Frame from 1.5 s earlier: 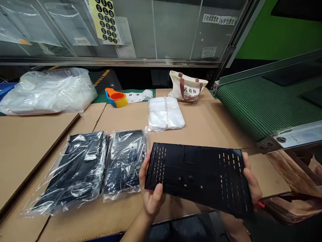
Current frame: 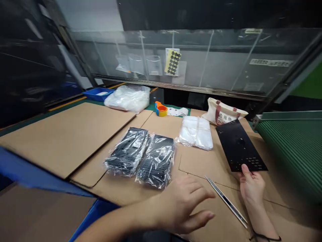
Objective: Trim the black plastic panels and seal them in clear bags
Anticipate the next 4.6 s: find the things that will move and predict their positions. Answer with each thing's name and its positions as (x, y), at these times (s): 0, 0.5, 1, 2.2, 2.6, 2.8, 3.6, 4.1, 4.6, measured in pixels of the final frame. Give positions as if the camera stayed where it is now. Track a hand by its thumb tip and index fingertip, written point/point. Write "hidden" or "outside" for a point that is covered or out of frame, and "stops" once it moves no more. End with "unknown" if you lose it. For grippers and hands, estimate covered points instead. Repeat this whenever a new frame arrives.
black plastic panel: (240, 146) (239, 153) (235, 153) (232, 154) (231, 154) (234, 151) (217, 152) (211, 183) (216, 177)
clear plastic bag: hidden hidden hidden hidden hidden hidden (192, 129) (197, 133) (196, 133)
left hand: (214, 212)/(221, 198) (192, 139)/(199, 138) (193, 141)/(193, 139) (189, 139)/(190, 137) (189, 136)/(188, 133) (193, 135)/(191, 132) (191, 119)/(189, 117) (191, 129)/(187, 132) (193, 146)/(193, 146)
right hand: (244, 165)/(246, 170) (245, 167)/(243, 166) (243, 167)/(240, 165) (240, 167)/(237, 165) (240, 166)/(236, 166) (240, 167)/(235, 165) (224, 169)/(223, 170) (241, 198)/(232, 194) (224, 204)/(222, 198)

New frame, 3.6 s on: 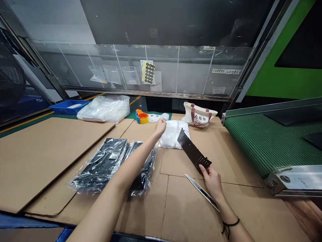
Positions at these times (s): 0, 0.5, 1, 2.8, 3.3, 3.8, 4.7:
black plastic panel: (193, 151) (187, 181) (191, 175) (200, 164) (163, 167) (157, 178) (105, 161)
clear plastic bag: (172, 133) (174, 136) (171, 136) (200, 165) (166, 171) (160, 178) (105, 163)
left hand: (170, 123)/(168, 122) (169, 133)/(165, 136) (171, 148)/(171, 149) (189, 206)/(201, 204) (170, 193)/(167, 204) (151, 173)/(163, 157) (105, 153)/(102, 145)
right hand: (199, 165)/(200, 167) (211, 189)/(207, 187) (200, 198)/(199, 194) (200, 192)/(192, 191) (186, 206)/(176, 191) (164, 209)/(162, 207) (169, 215)/(164, 209)

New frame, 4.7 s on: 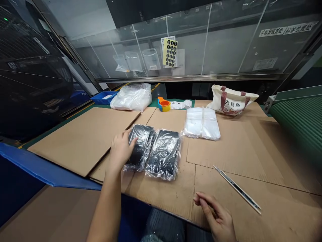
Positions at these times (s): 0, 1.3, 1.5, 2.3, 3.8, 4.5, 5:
black plastic panel: hidden hidden hidden hidden (239, 142) (221, 156) (225, 152)
left hand: (137, 137)/(133, 130) (142, 156)/(137, 140) (142, 155)/(138, 140) (199, 199)/(205, 188) (209, 180)/(211, 163) (199, 151)/(203, 154) (196, 151)/(196, 143)
right hand: (201, 202)/(195, 195) (198, 201)/(193, 196) (198, 201)/(193, 196) (236, 186)/(229, 179) (240, 159)/(234, 157) (248, 154)/(238, 151) (258, 149)/(243, 150)

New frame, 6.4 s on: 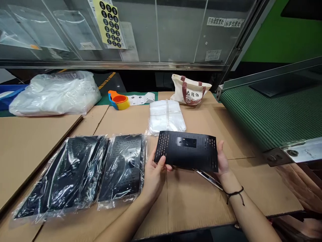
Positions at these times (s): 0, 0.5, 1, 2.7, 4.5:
black plastic panel: (187, 151) (182, 145) (191, 151) (185, 150) (181, 149)
right hand: (220, 140)/(199, 143) (203, 145)/(200, 140) (209, 147)/(211, 136) (207, 148)/(216, 136) (199, 155)/(200, 152)

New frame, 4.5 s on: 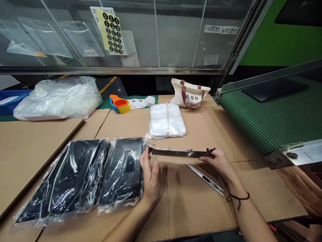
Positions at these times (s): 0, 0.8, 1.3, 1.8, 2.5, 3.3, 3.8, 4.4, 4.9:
black plastic panel: (181, 152) (205, 131) (210, 130) (209, 131) (212, 130) (213, 130) (206, 132) stops
right hand: (199, 158)/(201, 155) (216, 140)/(215, 137) (220, 139)/(218, 137) (219, 140)/(217, 136) (221, 139)/(219, 136) (222, 139)/(219, 137) (211, 141)/(209, 140) stops

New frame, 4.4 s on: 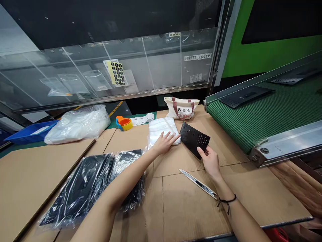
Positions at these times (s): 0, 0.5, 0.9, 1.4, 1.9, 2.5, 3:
black plastic panel: (194, 140) (195, 139) (200, 132) (197, 134) (197, 133) (184, 140) (178, 144)
left hand: (172, 144)/(179, 135) (170, 140)/(177, 132) (163, 146)/(165, 137) (157, 146)/(157, 148) (161, 139)/(159, 136) (163, 138)/(162, 136) (159, 126)/(158, 126)
right hand: (197, 147)/(197, 147) (198, 147)/(198, 145) (204, 144)/(203, 144) (202, 146)/(202, 143) (202, 146)/(203, 144) (192, 153)/(192, 151) (189, 156)/(188, 155)

